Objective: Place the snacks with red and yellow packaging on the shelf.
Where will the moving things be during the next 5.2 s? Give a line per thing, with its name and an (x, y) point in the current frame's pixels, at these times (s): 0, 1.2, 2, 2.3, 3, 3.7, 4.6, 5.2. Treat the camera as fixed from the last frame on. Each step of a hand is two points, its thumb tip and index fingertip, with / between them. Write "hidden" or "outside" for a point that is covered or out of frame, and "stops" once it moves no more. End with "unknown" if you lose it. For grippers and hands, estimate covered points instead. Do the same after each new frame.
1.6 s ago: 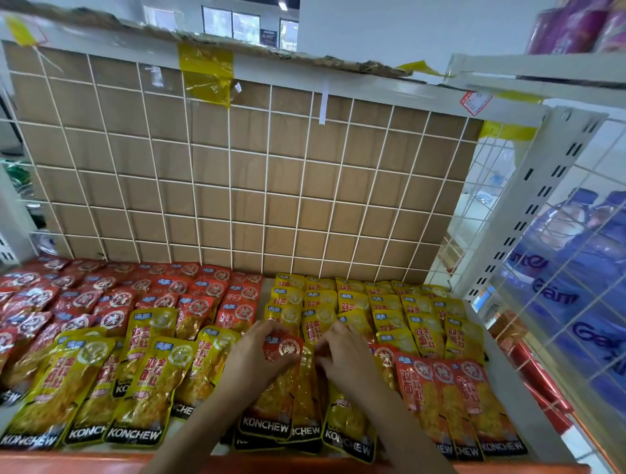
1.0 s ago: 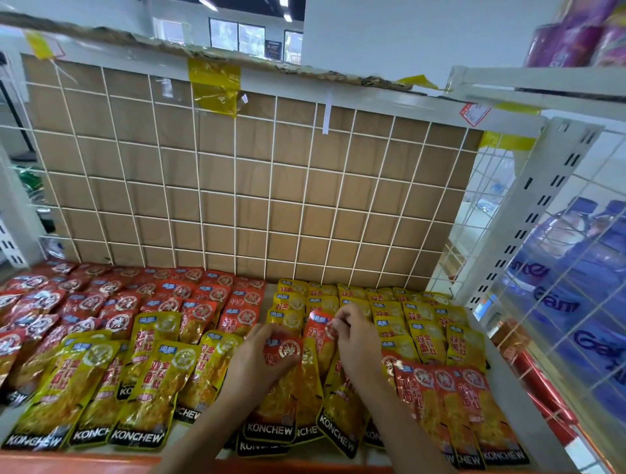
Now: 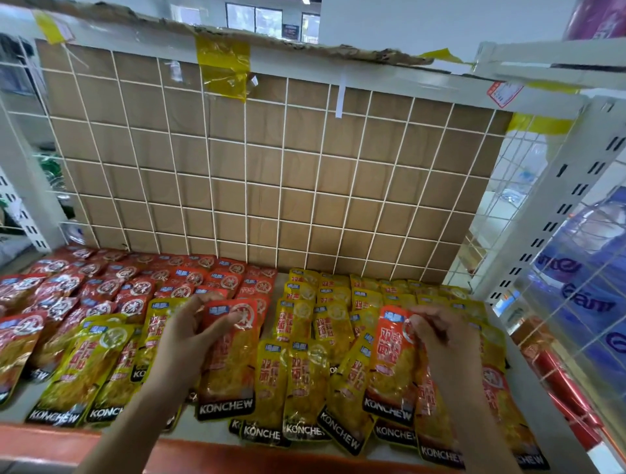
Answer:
red KONCHEW snack packet: (230, 360) (25, 349) outside outside outside hidden hidden hidden
red KONCHEW snack packet: (393, 364) (151, 337) (39, 362) (39, 368) (39, 368) (39, 368) (39, 368) hidden
yellow KONCHEW snack packet: (82, 373) (82, 373) (82, 373) (82, 373) (103, 364) (145, 370) (195, 378) (314, 415)
yellow KONCHEW snack packet: hidden (57, 342) (57, 342) (57, 342) (57, 342) (90, 366) (111, 280) (145, 291)
left hand: (239, 315)/(232, 303) (32, 316)/(26, 291) (10, 324)/(65, 298) (19, 347)/(84, 299) (38, 334)/(82, 299) (113, 330)/(116, 309) (107, 244)/(112, 241) (157, 243)/(156, 239)
right hand: (411, 315)/(406, 310) (185, 294)/(164, 291) (59, 309)/(63, 304) (92, 310)/(109, 304) (103, 326)/(125, 313) (155, 335)/(162, 322) (204, 342)/(220, 334) (325, 373)/(342, 369)

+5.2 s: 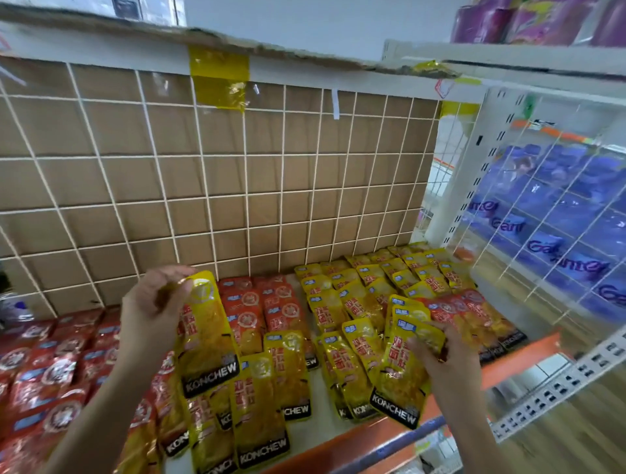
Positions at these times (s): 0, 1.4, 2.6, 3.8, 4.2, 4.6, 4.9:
yellow KONCHEW snack packet: (406, 371) (412, 348) (414, 359) (407, 348) stops
yellow KONCHEW snack packet: (204, 334) (376, 348) (356, 326) stops
red KONCHEW snack packet: hidden hidden (428, 333) (424, 321) (439, 282) (457, 302) (452, 317)
left hand: (190, 281)/(195, 276) (406, 338)/(361, 301) (421, 319)/(404, 285) (413, 307)/(396, 286) (411, 303)/(394, 290) (407, 297)/(399, 295) (407, 288)/(413, 290)
right hand: (405, 336)/(416, 327) (395, 316)/(390, 307) (434, 315)/(424, 295) (415, 289)/(423, 286) (449, 258)/(453, 258) (469, 274)/(478, 275) (460, 287)/(465, 286)

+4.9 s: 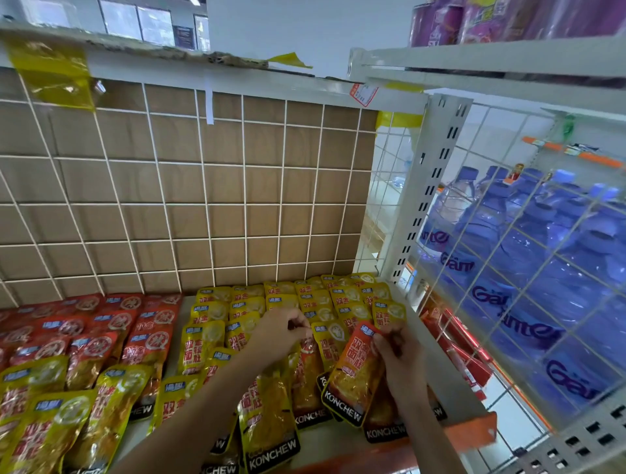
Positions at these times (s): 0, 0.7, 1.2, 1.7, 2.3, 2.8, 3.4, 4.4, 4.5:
red KONCHEW snack packet: (354, 373) (352, 375) (362, 372) (307, 409) (96, 427) outside outside outside outside
red KONCHEW snack packet: (308, 381) (293, 301) (250, 318) (102, 435) outside outside outside hidden hidden
yellow KONCHEW snack packet: (27, 389) (27, 389) (27, 389) (27, 389) (27, 389) (27, 389) (27, 389) (20, 416) (20, 408)
left hand: (312, 328)/(311, 332) (285, 261)/(291, 261) (244, 265)/(251, 267) (125, 351)/(126, 354) outside outside outside outside/(6, 422) outside/(4, 423)
right hand: (375, 335)/(379, 335) (372, 337)/(375, 337) (386, 333)/(386, 336) (322, 346)/(322, 348) (163, 352)/(158, 351) outside outside (29, 370)/(41, 363) (39, 355)/(41, 356)

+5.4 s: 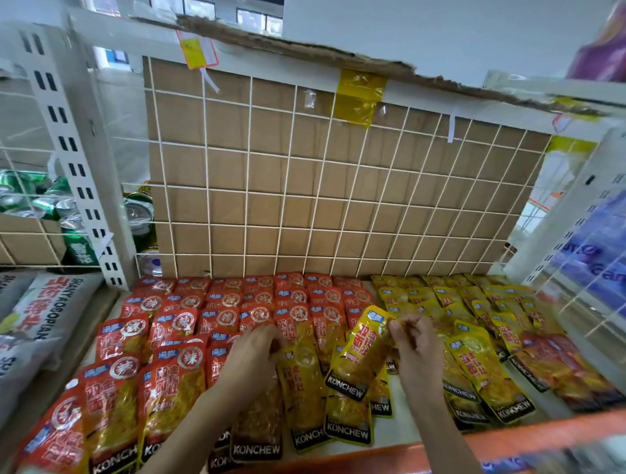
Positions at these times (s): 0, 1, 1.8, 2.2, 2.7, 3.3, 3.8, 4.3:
yellow KONCHEW snack packet: (361, 353) (457, 392) (532, 369) (522, 377) hidden hidden hidden hidden
yellow KONCHEW snack packet: (302, 393) (311, 333) (451, 351) (505, 362) (526, 376) (529, 382) stops
red KONCHEW snack packet: hidden hidden hidden hidden (538, 360) (558, 358) (580, 353) (583, 357)
red KONCHEW snack packet: hidden hidden hidden hidden (620, 384) (620, 384) (620, 384) (595, 376)
left hand: (285, 347)/(287, 340) (287, 289)/(294, 285) (416, 308)/(428, 303) (459, 321)/(492, 322) (496, 332)/(504, 324) (541, 379)/(523, 334) (561, 357)/(535, 323) (550, 348)/(535, 329)
right hand: (390, 321)/(392, 327) (482, 350)/(484, 354) (526, 327)/(531, 330) (508, 336)/(509, 328) (543, 356)/(556, 341) (564, 352)/(576, 336) (608, 350)/(612, 340) (620, 336)/(615, 332)

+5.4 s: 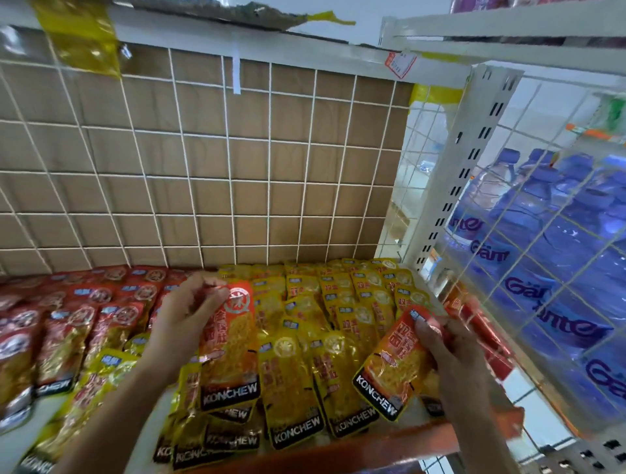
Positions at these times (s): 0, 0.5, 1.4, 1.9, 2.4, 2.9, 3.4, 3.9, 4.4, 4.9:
red KONCHEW snack packet: (398, 363) (288, 352) (14, 428) (11, 437) stops
red KONCHEW snack packet: (229, 346) (18, 404) outside outside hidden hidden hidden hidden hidden hidden
yellow KONCHEW snack packet: (78, 410) (78, 410) (78, 410) (78, 410) (74, 425) (78, 408) (151, 406) (182, 408) (250, 418) (400, 434)
yellow KONCHEW snack packet: (135, 386) (135, 386) (135, 386) (135, 386) (135, 386) (135, 386) (135, 386) (111, 374) (119, 343) (293, 344)
left hand: (233, 288)/(232, 293) (54, 336)/(48, 332) (23, 351)/(38, 349) (19, 383)/(43, 366) (31, 391)/(67, 389) (30, 390)/(67, 376) (140, 372)/(156, 318) (142, 352)/(144, 316) (142, 311)/(138, 286) (293, 320)/(296, 292)
right hand: (417, 325)/(415, 330) (302, 305)/(299, 314) outside/(27, 358) (5, 386)/(131, 330) (66, 393)/(120, 355) (127, 352)/(127, 353) (214, 355)/(203, 365) (243, 364)/(234, 369) (303, 374)/(297, 378) (436, 386)/(430, 389)

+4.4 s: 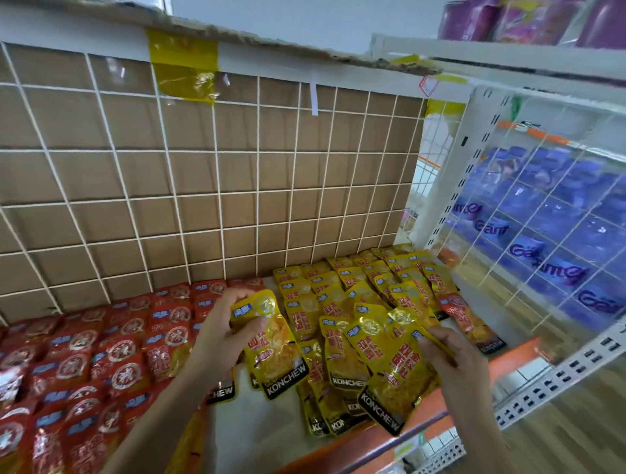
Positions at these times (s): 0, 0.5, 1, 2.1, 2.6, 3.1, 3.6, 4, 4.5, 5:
yellow KONCHEW snack packet: (401, 376) (485, 368) (489, 334) (464, 337) (464, 337) (464, 337) hidden hidden hidden hidden
yellow KONCHEW snack packet: (269, 344) (395, 319) (438, 320) hidden hidden hidden hidden hidden hidden hidden
red KONCHEW snack packet: (469, 324) (469, 324) (469, 324) (464, 321) (489, 302) (468, 302) (413, 312) (329, 349) (259, 400) (259, 407)
left hand: (267, 315)/(260, 294) (381, 302)/(380, 279) (427, 300)/(416, 279) (456, 329)/(433, 292) (459, 327)/(434, 292) (390, 316)/(361, 282) (266, 373)/(226, 340) (155, 440)/(115, 405) (78, 454)/(55, 401) (24, 470)/(35, 404)
right hand: (416, 338)/(418, 342) (492, 331)/(493, 333) (489, 303)/(490, 304) (447, 310)/(459, 296) (484, 289)/(494, 280) (460, 285)/(468, 279) (404, 295)/(405, 284) (317, 334)/(322, 301) (234, 378)/(243, 335) (236, 371)/(242, 338)

